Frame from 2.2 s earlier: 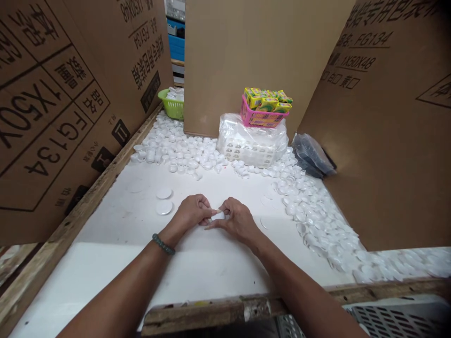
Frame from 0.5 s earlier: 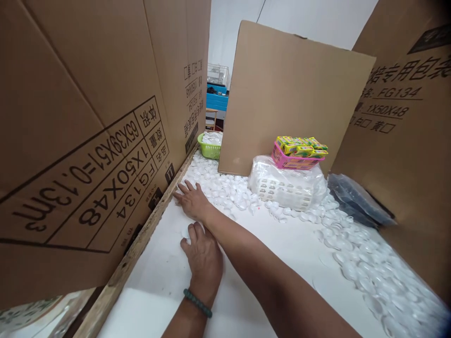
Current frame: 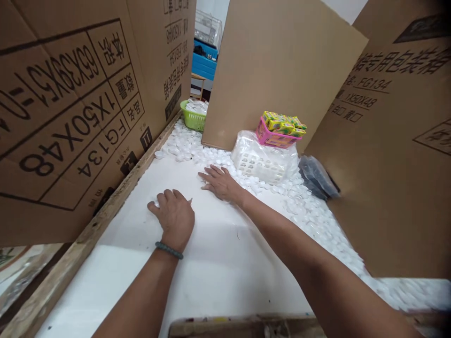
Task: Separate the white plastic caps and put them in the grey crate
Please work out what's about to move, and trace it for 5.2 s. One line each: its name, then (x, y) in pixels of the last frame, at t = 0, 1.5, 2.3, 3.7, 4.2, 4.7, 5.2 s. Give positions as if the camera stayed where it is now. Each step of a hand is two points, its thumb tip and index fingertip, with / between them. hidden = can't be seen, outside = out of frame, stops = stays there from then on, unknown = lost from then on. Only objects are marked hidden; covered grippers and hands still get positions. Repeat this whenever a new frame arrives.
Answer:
white plastic cap: hidden (226, 211) (224, 211) (227, 224) (229, 227) (230, 227) (232, 217)
pile of white plastic caps: (218, 176) (229, 180) stops
left hand: (187, 199)/(181, 197) (229, 217)/(228, 202) (226, 217)/(225, 201) (231, 219)/(221, 214) (233, 222)/(222, 217) (237, 223)/(226, 216) (233, 217)/(233, 208)
right hand: (205, 185)/(201, 172) (237, 211)/(232, 215) (232, 213)/(225, 217) (228, 228)/(227, 219) (223, 236)/(228, 223) (246, 217)/(247, 214) (257, 217)/(261, 224)

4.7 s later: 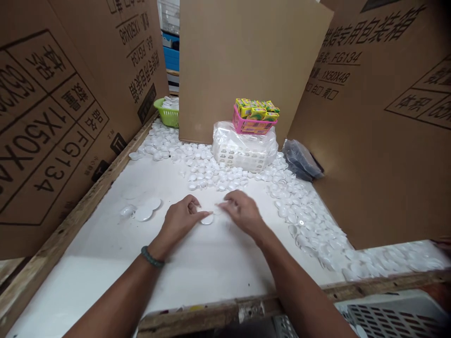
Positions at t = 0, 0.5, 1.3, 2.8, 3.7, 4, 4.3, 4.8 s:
white plastic cap: (206, 219) (208, 209) (178, 205) hidden hidden hidden hidden hidden
white plastic cap: hidden hidden (208, 206) (212, 215) (207, 210) (196, 210) (174, 200) (174, 200)
white plastic cap: hidden hidden hidden hidden hidden hidden (225, 213) (214, 211)
left hand: (211, 214)/(202, 209) (209, 209)/(209, 200) (209, 214)/(209, 199) (214, 209)/(204, 210) (210, 210)/(205, 205) (199, 208)/(197, 210) (236, 238)/(233, 224) (217, 219)/(215, 208)
right hand: (220, 207)/(224, 204) (236, 206)/(240, 213) (215, 208)/(212, 212) (211, 219)/(207, 210) (238, 191)/(239, 198) (228, 198)/(233, 199) (226, 207)/(221, 206) (220, 210)/(213, 197)

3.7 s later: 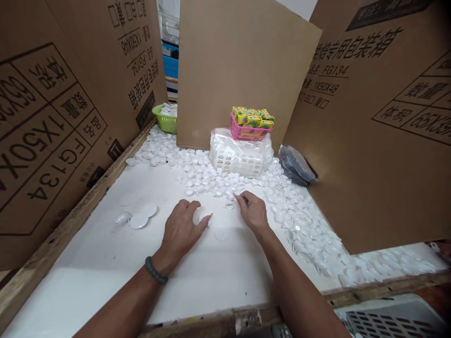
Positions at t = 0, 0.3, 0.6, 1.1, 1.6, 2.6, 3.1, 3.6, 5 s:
white plastic cap: (204, 216) (192, 215) (169, 206) stops
white plastic cap: hidden hidden (221, 218) (210, 217) (206, 215) (212, 226) (213, 225) (213, 229) (177, 213)
left hand: (206, 215)/(201, 210) (195, 213)/(193, 215) (232, 244)/(229, 230) (213, 224)/(212, 213) (206, 223)/(209, 210) (215, 220)/(204, 217) (214, 220)/(204, 220) (216, 223)/(207, 223) (213, 215)/(214, 215)
right hand: (234, 196)/(235, 203) (225, 203)/(229, 203) (222, 212)/(217, 211) (216, 216)/(209, 202) (219, 224)/(202, 211) (214, 229)/(213, 226) (215, 231)/(209, 222) (215, 231)/(213, 228) (228, 213)/(225, 217)

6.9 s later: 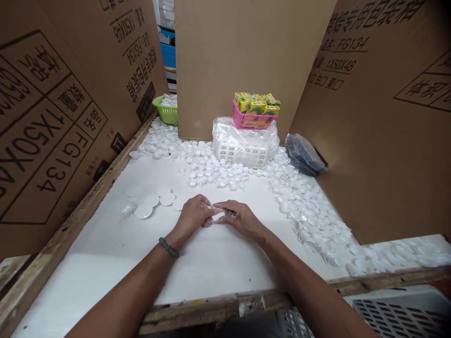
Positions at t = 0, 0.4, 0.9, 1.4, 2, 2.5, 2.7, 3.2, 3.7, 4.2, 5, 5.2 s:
white plastic cap: (218, 216) (219, 219) (218, 217) (195, 208) (183, 206) stops
white plastic cap: hidden hidden hidden hidden hidden (241, 196) (234, 204) (211, 213) (219, 217) (220, 215) (221, 217) (219, 215)
left hand: (220, 209)/(210, 207) (221, 212)/(211, 210) (220, 212)/(212, 209) (200, 208)/(199, 206) (226, 215)/(228, 210) (221, 222)/(218, 206) (216, 220)/(215, 205) (213, 217)/(215, 203) (221, 213)/(215, 209) stops
right hand: (216, 221)/(214, 210) (215, 225)/(213, 214) (223, 216)/(221, 206) (250, 206)/(242, 205) (240, 190)/(235, 185) (237, 200)/(237, 198) (234, 205)/(235, 209) (223, 215)/(217, 219) (222, 213)/(216, 206) (215, 224)/(218, 212) (218, 224)/(220, 219) (217, 225)/(222, 217)

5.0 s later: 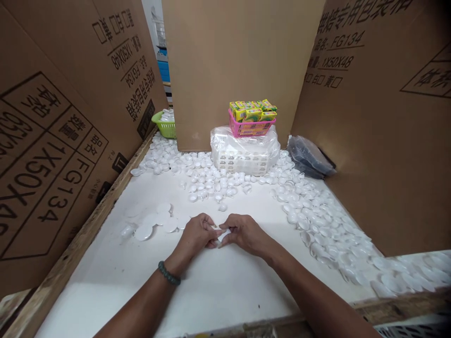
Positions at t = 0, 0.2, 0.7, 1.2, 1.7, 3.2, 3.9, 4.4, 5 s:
handful of white plastic caps: (158, 222) (158, 222) (158, 222) (173, 223) (185, 224) outside outside outside outside
pile of white plastic caps: (321, 217) (321, 217) (321, 217) (321, 217) (321, 217) (321, 217) (306, 208) (299, 198) (281, 191)
left hand: (224, 230)/(214, 227) (223, 230)/(216, 226) (225, 233)/(213, 228) (183, 239)/(169, 217) (183, 246)/(186, 212) unknown
right hand: (221, 243)/(222, 236) (219, 243)/(224, 235) (219, 244)/(221, 236) (215, 251)/(219, 244) (181, 256)/(184, 212) outside (273, 223)/(288, 205) (215, 202)/(227, 176) (268, 190)/(277, 186)

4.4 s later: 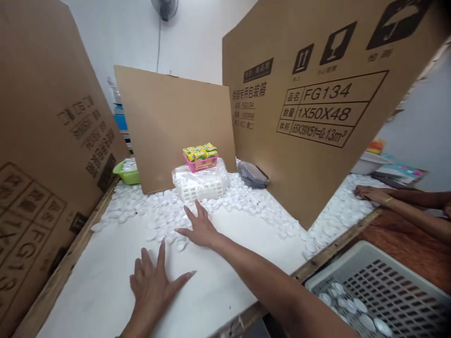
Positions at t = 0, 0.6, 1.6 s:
pile of white plastic caps: (243, 207) (235, 206) (210, 223)
left hand: (188, 268)/(160, 245) (202, 255)/(173, 234) (200, 259)/(176, 235)
right hand: (182, 229)/(190, 205) (224, 207)/(233, 202) (256, 196)/(257, 192)

